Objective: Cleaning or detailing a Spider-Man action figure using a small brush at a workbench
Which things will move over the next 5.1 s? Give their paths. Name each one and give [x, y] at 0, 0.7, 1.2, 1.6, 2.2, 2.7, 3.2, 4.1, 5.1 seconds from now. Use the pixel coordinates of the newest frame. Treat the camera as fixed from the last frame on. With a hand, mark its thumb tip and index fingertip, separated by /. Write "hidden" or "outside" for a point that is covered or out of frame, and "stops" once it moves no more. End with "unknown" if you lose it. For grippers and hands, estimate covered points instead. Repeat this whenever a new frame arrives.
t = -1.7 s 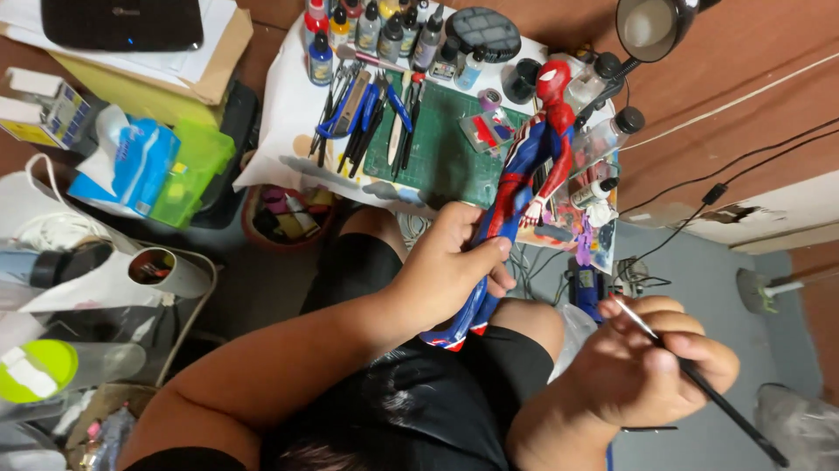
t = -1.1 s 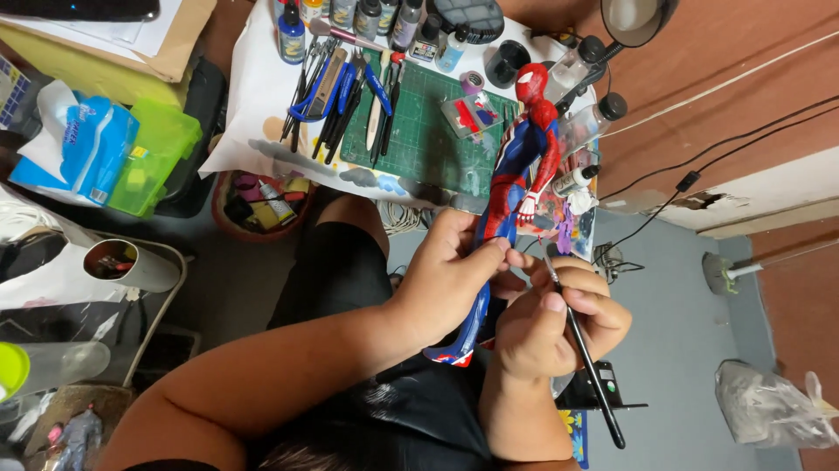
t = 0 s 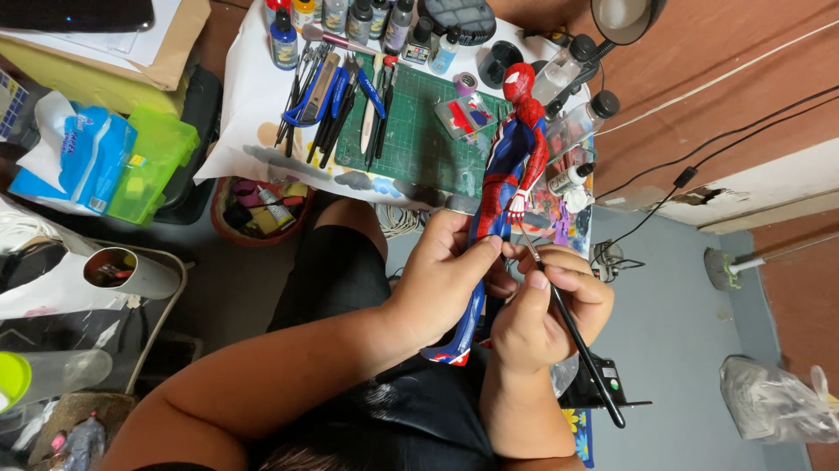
Spider-Man action figure: [496, 194] [496, 193] [496, 193] [497, 193] [497, 193] [495, 194] [495, 194] [494, 190] [533, 179]
thin black paintbrush: [574, 330] [571, 329] [571, 329] [571, 329] [574, 331] [573, 331] [572, 330] [563, 333] [709, 398]
right hand: [542, 271]/[552, 279] [541, 269]/[551, 277] [543, 271]/[551, 279] [545, 273]/[554, 280] [544, 274]/[555, 282] [548, 276]/[558, 285] [546, 272]/[556, 280] [534, 273]/[544, 281] [689, 360]/[710, 364]

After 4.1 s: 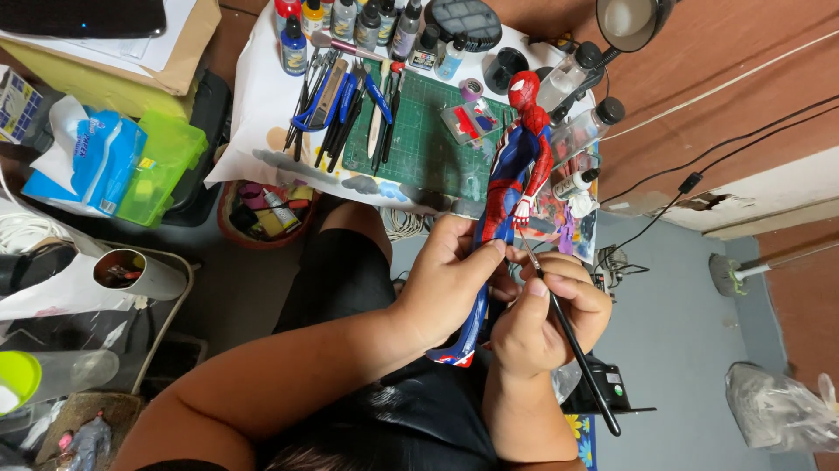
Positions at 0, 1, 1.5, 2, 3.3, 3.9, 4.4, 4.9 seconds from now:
Spider-Man action figure: [502, 196] [541, 186] [543, 187] [524, 170] [485, 222] [488, 222] stops
thin black paintbrush: [572, 339] [717, 406] [724, 400] [712, 402] [610, 376] [615, 375] [608, 369] [606, 367]
left hand: [502, 241]/[496, 233] [498, 242]/[501, 232] [519, 250]/[511, 236] [499, 233]/[507, 216] [504, 289]/[501, 254] [502, 290]/[501, 249] [506, 292]/[505, 251] [508, 292]/[507, 253]
right hand: [542, 280]/[552, 287] [698, 368]/[718, 372] [702, 359]/[721, 363] [685, 354]/[706, 358] [587, 312]/[604, 312] [592, 298]/[618, 303] [583, 293]/[613, 300] [581, 293]/[612, 298]

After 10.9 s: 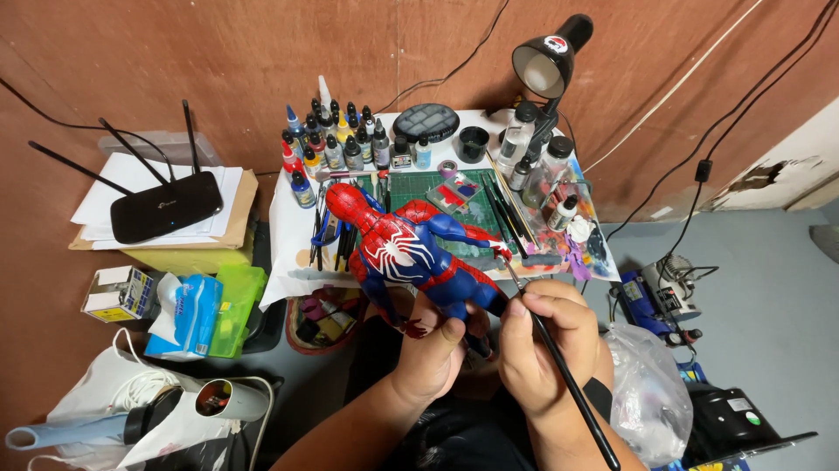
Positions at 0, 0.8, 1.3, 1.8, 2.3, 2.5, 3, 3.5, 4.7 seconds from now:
Spider-Man action figure: [438, 273] [439, 274] [434, 237] [441, 219] [437, 218] [441, 219] [451, 226] [396, 265] [411, 241]
thin black paintbrush: [560, 364] [559, 364] [623, 368] [629, 351] [638, 351] [641, 351] [643, 351] [649, 362] [609, 339]
left hand: [460, 320]/[461, 287] [459, 322]/[461, 290] [447, 283]/[441, 283] [444, 273]/[447, 260] [437, 269]/[450, 254] [436, 270]/[452, 260] [439, 274]/[453, 257] [401, 301]/[443, 312] [414, 281]/[448, 292]
right hand: [515, 305]/[539, 298] [515, 307]/[538, 300] [585, 326]/[600, 324] [602, 326]/[620, 323] [618, 332]/[635, 327] [620, 330]/[641, 327] [619, 326]/[638, 323] [617, 327]/[635, 326] [596, 331]/[609, 325]

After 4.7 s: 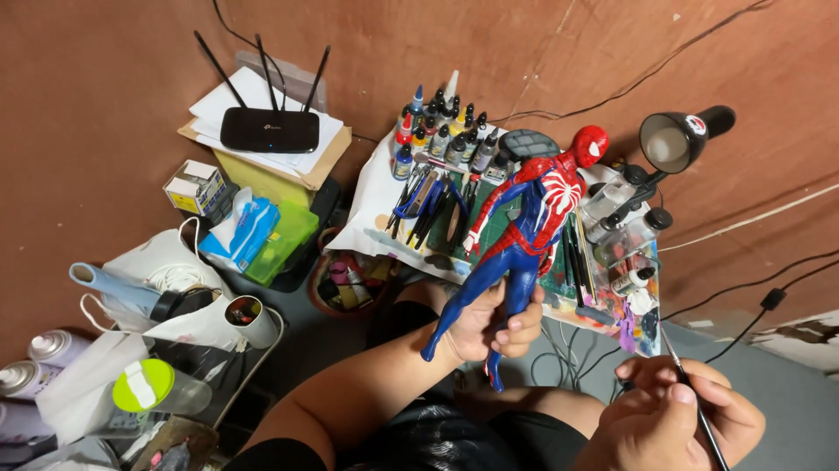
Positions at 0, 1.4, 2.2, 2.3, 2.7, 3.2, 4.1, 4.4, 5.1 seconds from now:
Spider-Man action figure: [522, 242] [542, 263] [544, 277] [545, 275] [536, 271] [541, 273] [544, 271] [543, 271] [536, 266]
thin black paintbrush: [694, 404] [699, 412] [702, 418] [706, 425] [718, 439] [719, 439] [719, 433] [710, 418] [697, 408]
left hand: [509, 279]/[538, 301] [521, 288]/[554, 312] [511, 299]/[531, 299] [510, 299]/[528, 298] [498, 303]/[516, 303] [500, 305]/[511, 310] [503, 305]/[509, 299] [504, 308]/[510, 293] [506, 311]/[503, 296]
right hand: [680, 392]/[699, 391] [680, 385]/[700, 390] [684, 389]/[702, 393] [688, 393]/[708, 397] [695, 399]/[716, 403] [696, 398]/[715, 404] [699, 395]/[720, 399] [693, 391]/[712, 397] [680, 385]/[698, 388]

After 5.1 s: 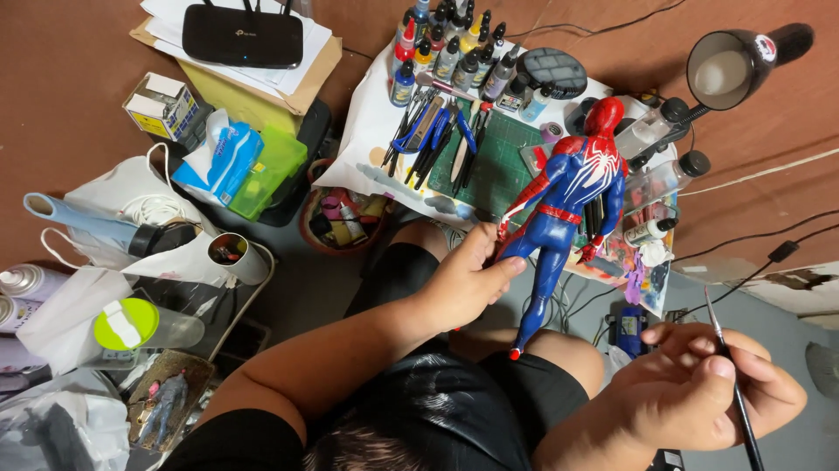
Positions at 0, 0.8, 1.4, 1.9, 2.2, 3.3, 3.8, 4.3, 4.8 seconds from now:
Spider-Man action figure: [557, 215] [558, 220] [557, 223] [555, 228] [564, 220] [584, 229] [541, 177] [520, 143] [523, 118]
thin black paintbrush: [734, 386] [734, 391] [737, 394] [741, 394] [752, 407] hidden [686, 338] [634, 241] hidden
left hand: [519, 264]/[516, 247] [521, 269]/[517, 249] [522, 268]/[507, 246] [523, 267]/[508, 240] [517, 264]/[507, 228] [520, 235]/[535, 235] [491, 203]/[498, 179] [485, 175]/[477, 147] [470, 148]/[480, 131]
right hand: [719, 361]/[738, 364] [718, 360]/[740, 366] [720, 360]/[741, 365] [722, 360]/[743, 365] [737, 376]/[758, 380] outside [666, 289]/[677, 294] [608, 224]/[605, 221] [593, 168]/[597, 157]

